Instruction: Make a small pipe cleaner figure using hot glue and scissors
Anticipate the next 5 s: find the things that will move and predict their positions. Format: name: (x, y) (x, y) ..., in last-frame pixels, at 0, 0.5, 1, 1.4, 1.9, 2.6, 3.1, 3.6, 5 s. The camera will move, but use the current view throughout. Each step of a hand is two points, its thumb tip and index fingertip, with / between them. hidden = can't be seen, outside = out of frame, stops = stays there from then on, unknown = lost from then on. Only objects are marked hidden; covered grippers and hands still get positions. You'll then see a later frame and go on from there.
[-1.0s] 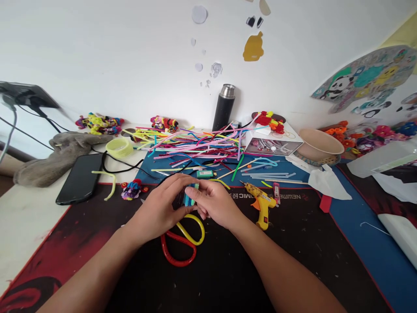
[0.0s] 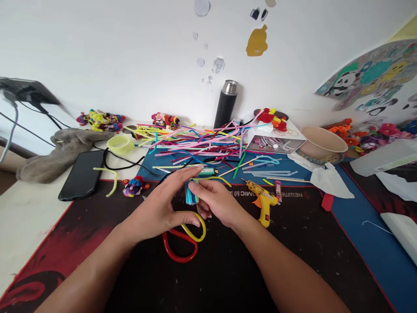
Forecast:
small teal and orange pipe cleaner figure: (192, 192) (191, 195) (192, 196) (186, 179) (185, 176) (187, 180) (186, 178) (171, 167) (177, 171)
left hand: (202, 216)/(205, 172) (186, 199)/(204, 181) (190, 197)/(200, 178) (192, 187)/(191, 176) (189, 178)/(187, 177) (196, 186)/(195, 182) (192, 181)/(193, 180) (179, 166)/(178, 168) (181, 168)/(183, 173)
right hand: (186, 182)/(200, 198) (185, 184)/(195, 197) (189, 178)/(196, 202) (195, 170)/(194, 194) (192, 176)/(191, 180) (188, 181)/(192, 184) (192, 181)/(193, 184) (196, 174)/(199, 180) (211, 167)/(209, 168)

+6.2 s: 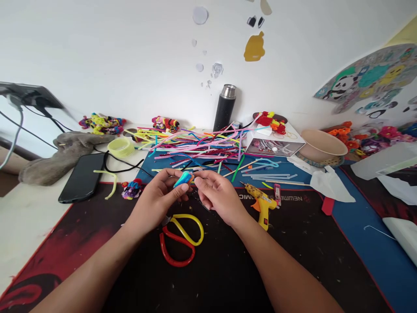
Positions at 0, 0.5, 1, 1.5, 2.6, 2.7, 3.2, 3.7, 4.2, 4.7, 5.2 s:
small teal and orange pipe cleaner figure: (184, 179) (187, 182) (187, 184) (185, 184) (184, 184) (187, 188) (187, 186) (187, 186) (192, 186) (192, 186) (188, 186)
left hand: (190, 183)/(184, 178) (195, 188)/(187, 182) (195, 188)/(183, 186) (192, 186)/(185, 185) (193, 189)/(186, 188) (195, 190)/(187, 189) (190, 186)/(189, 182) (189, 184)/(187, 181) (173, 169)/(172, 175) (194, 191)/(191, 178) (194, 188)/(191, 184)
right hand: (193, 178)/(191, 179) (189, 183)/(191, 182) (186, 184)/(192, 185) (187, 186)/(190, 185) (190, 180)/(189, 184) (192, 178)/(190, 183) (193, 176)/(197, 185) (191, 177)/(194, 186) (196, 173)/(198, 185) (195, 174)/(196, 186) (194, 175)/(193, 185)

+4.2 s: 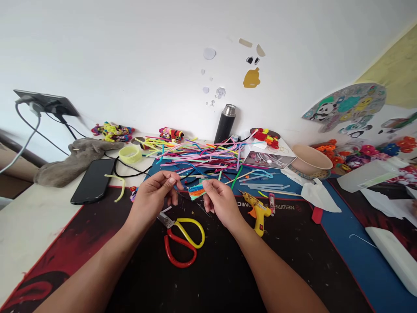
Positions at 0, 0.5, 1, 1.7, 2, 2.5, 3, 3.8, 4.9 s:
left hand: (182, 176)/(180, 181) (199, 196)/(196, 184) (200, 193)/(196, 190) (200, 194)/(192, 193) (196, 187)/(191, 188) (193, 184)/(193, 192) (196, 187)/(194, 190) (198, 195)/(194, 188) (194, 195)/(192, 188)
right hand: (201, 180)/(202, 191) (200, 180)/(200, 191) (200, 181)/(198, 191) (200, 181)/(202, 193) (208, 176)/(201, 190) (200, 183)/(197, 187) (199, 183)/(196, 183) (194, 191)/(194, 184) (191, 194)/(188, 187)

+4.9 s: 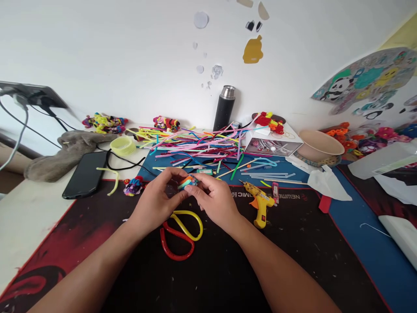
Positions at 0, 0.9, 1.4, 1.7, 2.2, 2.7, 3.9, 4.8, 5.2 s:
small teal and orange pipe cleaner figure: (188, 183) (173, 168) (179, 181) (181, 180) (172, 171) (182, 179) (179, 188) (177, 194) (177, 193)
left hand: (189, 187)/(187, 179) (183, 176)/(175, 167) (186, 185)/(180, 178) (187, 186)/(181, 177) (174, 169)/(177, 168) (187, 180)/(186, 179) (180, 194)/(181, 187) (178, 188)/(178, 173) (174, 173)/(174, 173)
right hand: (186, 186)/(184, 178) (195, 173)/(190, 171) (196, 171)/(191, 176) (194, 173)/(191, 179) (193, 176)/(190, 181) (190, 182)/(189, 183) (199, 172)/(196, 177) (203, 163)/(202, 168) (217, 151)/(216, 153)

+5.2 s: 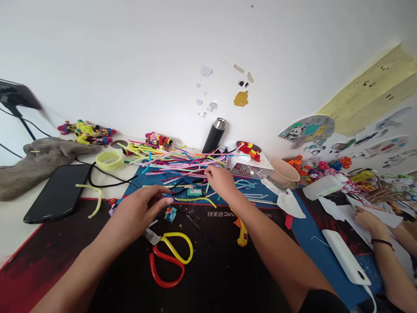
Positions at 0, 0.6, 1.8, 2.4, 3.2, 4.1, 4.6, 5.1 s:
red glitter pipe cleaners: hidden hidden hidden hidden (212, 156) (107, 176) (118, 182) (142, 181)
bent pale lilac pipe cleaner: hidden hidden hidden hidden hidden (187, 155) (165, 217) (164, 218)
left hand: (173, 195)/(169, 194) (173, 198)/(171, 199) (172, 198)/(171, 200) (170, 198)/(171, 199) (171, 195)/(171, 196) (121, 165)/(126, 173) (143, 171)/(149, 178) (148, 173)/(156, 185)
right hand: (207, 172)/(205, 174) (207, 172)/(207, 172) (209, 174)/(209, 175) (205, 164)/(206, 166) (217, 158)/(215, 161) (208, 171)/(207, 171) (206, 175)/(207, 174) (212, 176)/(213, 178)

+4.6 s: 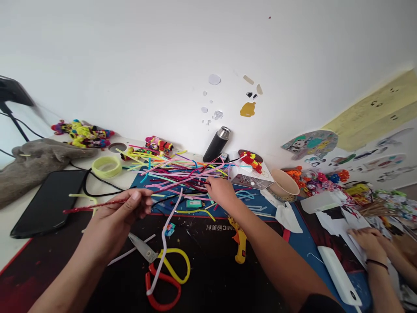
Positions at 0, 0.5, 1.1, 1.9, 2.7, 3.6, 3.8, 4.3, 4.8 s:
red glitter pipe cleaners: (117, 203) (142, 200) (150, 206) (168, 229) (110, 233) (120, 225) (116, 225) (131, 223) (159, 230)
bent pale lilac pipe cleaner: (164, 237) (164, 237) (165, 238) (165, 241) (164, 240) (153, 250) (142, 236) hidden hidden
left hand: (144, 192)/(149, 195) (150, 193)/(156, 202) (152, 196)/(158, 200) (172, 211)/(177, 220) (120, 200)/(113, 208) (129, 199)/(122, 208) (120, 202)/(114, 212) (134, 200)/(134, 213) (166, 205)/(162, 216)
right hand: (206, 185)/(207, 184) (213, 188)/(213, 190) (216, 188)/(216, 193) (203, 207)/(206, 213) (179, 224)/(180, 232) (156, 210)/(162, 221) (149, 195)/(158, 209) (189, 171)/(182, 179) (163, 224)/(165, 232)

